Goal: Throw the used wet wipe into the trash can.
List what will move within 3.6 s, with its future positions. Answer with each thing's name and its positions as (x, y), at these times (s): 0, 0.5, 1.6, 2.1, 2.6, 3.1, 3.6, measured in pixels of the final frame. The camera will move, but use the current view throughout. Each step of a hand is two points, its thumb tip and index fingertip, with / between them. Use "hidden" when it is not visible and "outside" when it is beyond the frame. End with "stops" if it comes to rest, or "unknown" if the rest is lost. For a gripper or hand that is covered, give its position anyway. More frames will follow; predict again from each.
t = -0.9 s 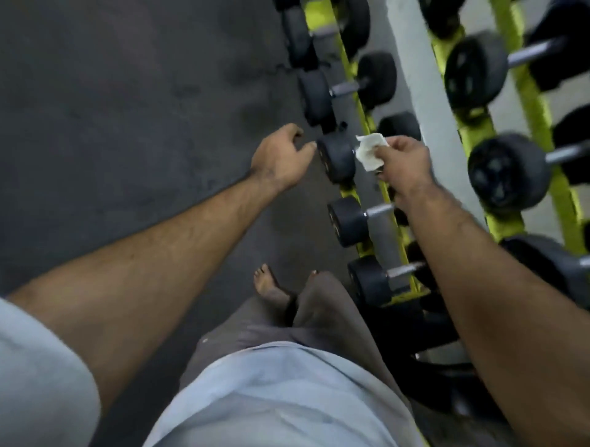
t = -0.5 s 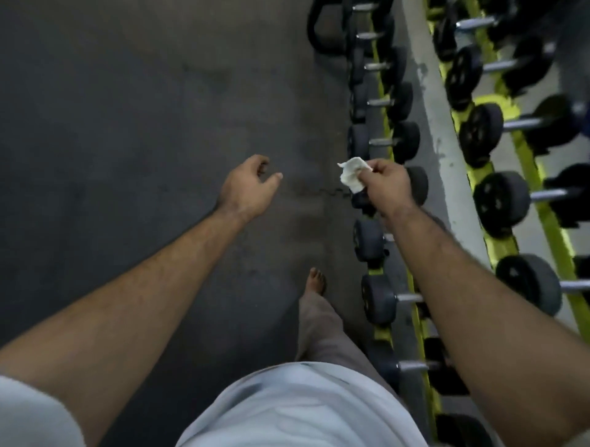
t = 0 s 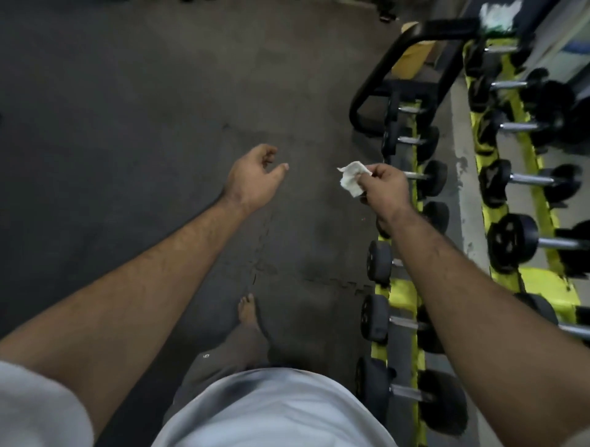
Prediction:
crumpled white wet wipe: (353, 178) (348, 36) outside outside outside outside outside
left hand: (285, 165)/(275, 155) (294, 16)/(289, 12) outside outside outside outside outside
right hand: (356, 179)/(355, 176) (350, 35)/(349, 34) outside outside outside outside outside

